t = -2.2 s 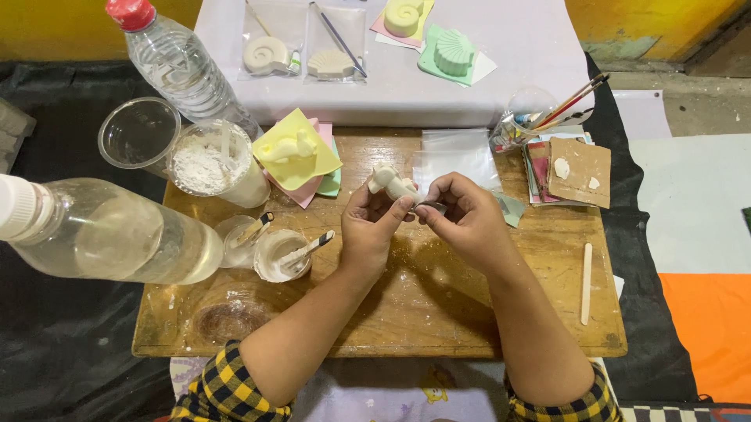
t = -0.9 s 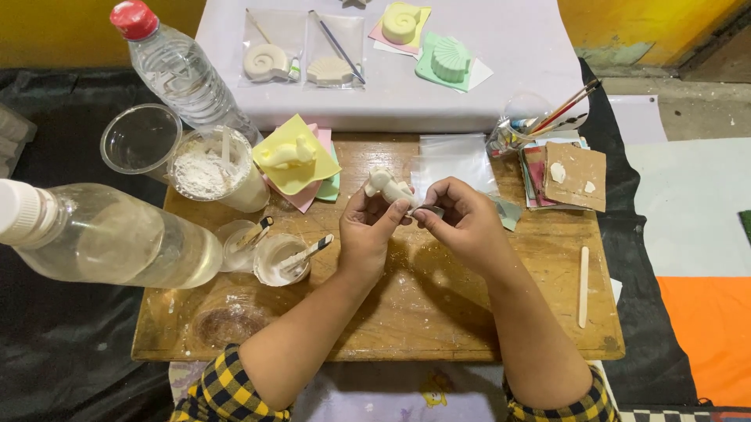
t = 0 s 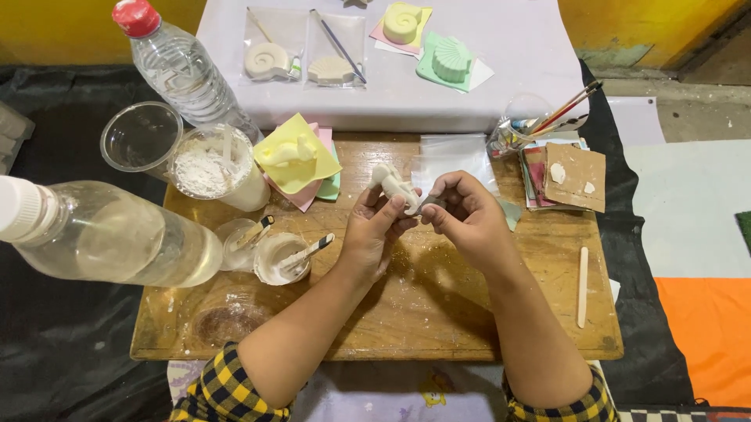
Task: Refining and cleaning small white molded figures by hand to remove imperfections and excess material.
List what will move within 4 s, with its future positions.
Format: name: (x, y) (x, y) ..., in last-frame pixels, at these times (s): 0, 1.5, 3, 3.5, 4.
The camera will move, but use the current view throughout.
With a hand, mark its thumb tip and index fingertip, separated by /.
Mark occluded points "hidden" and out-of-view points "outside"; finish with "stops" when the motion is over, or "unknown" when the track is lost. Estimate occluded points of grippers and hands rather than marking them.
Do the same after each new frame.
white molded seahorse figure: (397, 189) (404, 196) stops
left hand: (399, 196)/(393, 174) (406, 214)/(403, 184) stops

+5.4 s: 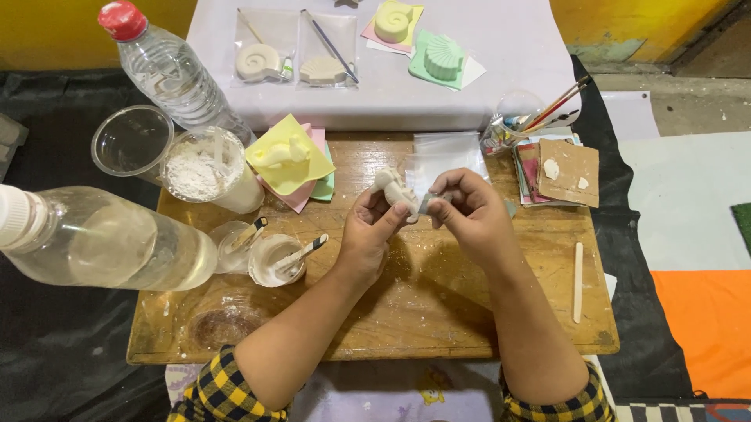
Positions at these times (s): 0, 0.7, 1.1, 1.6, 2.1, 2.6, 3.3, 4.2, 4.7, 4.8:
white molded seahorse figure: (397, 193) (397, 194) (397, 194) (399, 196) (404, 204) (407, 207) stops
small gray sandpaper piece: (427, 203) (430, 208) (425, 209) (432, 216) (435, 220) (435, 226) (434, 231) (438, 207) (445, 209) (451, 199)
left hand: (405, 204)/(396, 180) (402, 207)/(395, 181) (403, 212)/(400, 187) (403, 211)/(403, 189) (411, 222)/(410, 199) (414, 227)/(413, 206) stops
right hand: (426, 201)/(431, 192) (422, 212)/(430, 205) (418, 209)/(426, 204) (419, 219)/(429, 211) (428, 217)/(436, 210) (430, 222)/(442, 213) (426, 223)/(439, 215) (435, 212)/(441, 206) (428, 211)/(438, 207) (446, 199)/(454, 198)

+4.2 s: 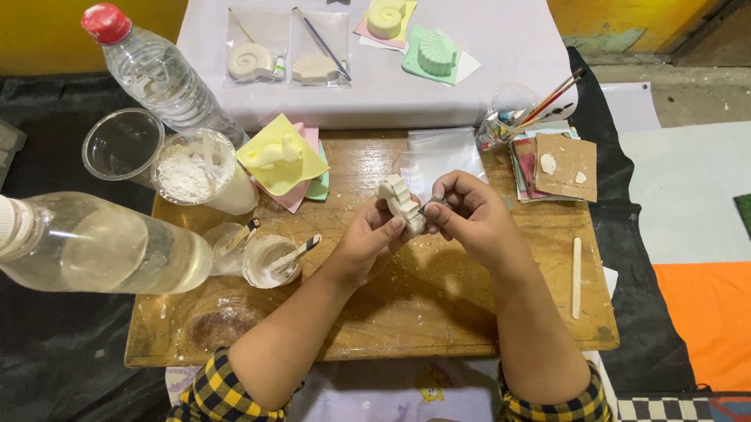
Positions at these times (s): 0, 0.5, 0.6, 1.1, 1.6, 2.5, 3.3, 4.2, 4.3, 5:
small gray sandpaper piece: (432, 204) (438, 206) (444, 196) (439, 211) (438, 211) (424, 184) (440, 173) (435, 199) (428, 188) (445, 170)
left hand: (405, 219)/(409, 199) (410, 223)/(410, 203) (409, 223)/(411, 203) (410, 224)/(411, 204) (409, 224)/(411, 205) (407, 222)/(410, 201) (403, 222)/(407, 199) (418, 229)/(418, 190) (413, 224)/(413, 190) (387, 201)/(403, 182)
right hand: (429, 209)/(435, 203) (421, 208)/(431, 204) (439, 196)/(448, 195) (421, 212)/(431, 208) (415, 212)/(426, 208) (411, 217)/(419, 201) (427, 184)/(429, 196) (420, 224)/(424, 207) (423, 209)/(424, 202) (439, 180)/(431, 188)

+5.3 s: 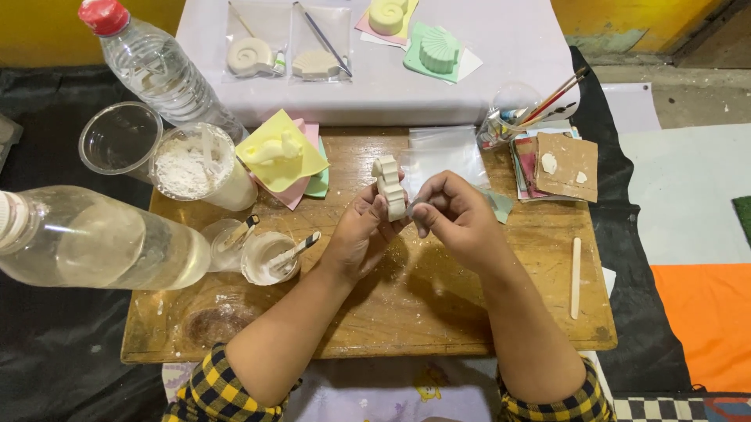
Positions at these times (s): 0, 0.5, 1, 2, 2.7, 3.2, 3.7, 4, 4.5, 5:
white molded seahorse figure: (390, 189) (397, 192) (401, 194) stops
small gray sandpaper piece: (415, 207) (412, 219) (413, 225) (412, 230) stops
left hand: (382, 195)/(402, 176) (392, 201)/(409, 182) (398, 205)/(411, 189) (396, 209)/(408, 191) (396, 207)/(408, 186) (394, 206)/(409, 186) stops
right hand: (415, 207)/(416, 200) (412, 215)/(427, 202) (415, 220)/(428, 206) stops

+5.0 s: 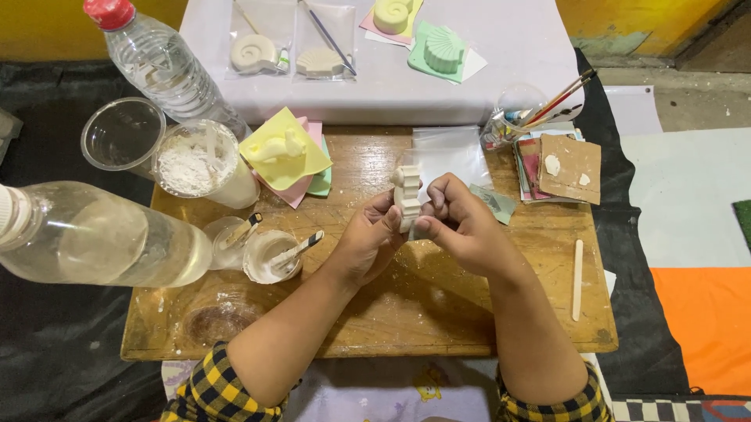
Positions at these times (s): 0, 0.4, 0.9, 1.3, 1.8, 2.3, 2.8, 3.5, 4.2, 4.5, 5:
white molded seahorse figure: (407, 197) (404, 195) (405, 195) (406, 193) (405, 192) (405, 192) (400, 189) (405, 192) (387, 186) (383, 185) (393, 184)
small gray sandpaper piece: (418, 232) (417, 233) (417, 228) (416, 228) (416, 224) (418, 220) (419, 229) (417, 220) (415, 183) (422, 193) (422, 204)
left hand: (400, 207)/(416, 190) (398, 203)/(417, 184) (399, 211)/(408, 195) (406, 205)/(409, 183) (408, 206)/(408, 184) (408, 207)/(407, 183) (398, 200)/(401, 178) (405, 205)/(405, 181) (392, 187)/(378, 180) (389, 186)/(375, 173) (392, 194)/(384, 172)
right hand: (419, 221)/(435, 209) (419, 222)/(428, 208) (422, 217)/(435, 209) (423, 219)/(439, 212) (418, 221)/(438, 212) (422, 212)/(443, 208) (420, 223)/(438, 215) (416, 222)/(428, 210) (407, 207)/(409, 194) (425, 190)/(423, 205) (418, 204)/(422, 193)

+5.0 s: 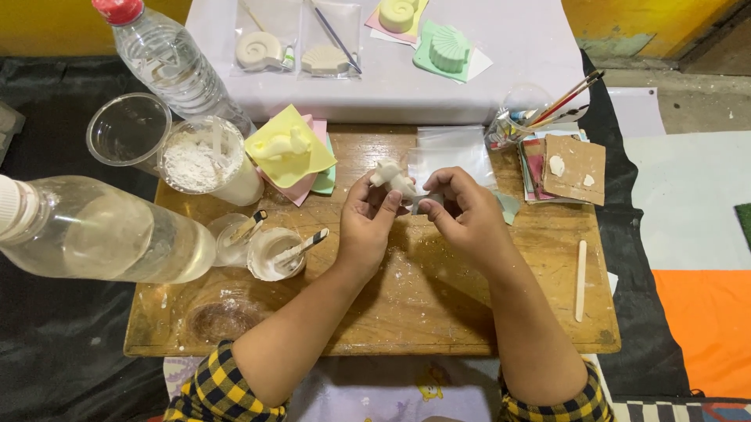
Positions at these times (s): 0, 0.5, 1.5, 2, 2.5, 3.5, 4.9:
small gray sandpaper piece: (426, 203) (425, 212) (425, 213) (426, 217) (423, 217) (425, 220) (426, 211)
left hand: (396, 192)/(388, 171) (403, 198)/(398, 175) (402, 198)/(401, 175) (403, 200)/(401, 175) (402, 199)/(401, 177) (406, 200)/(402, 177) (409, 200)/(406, 184)

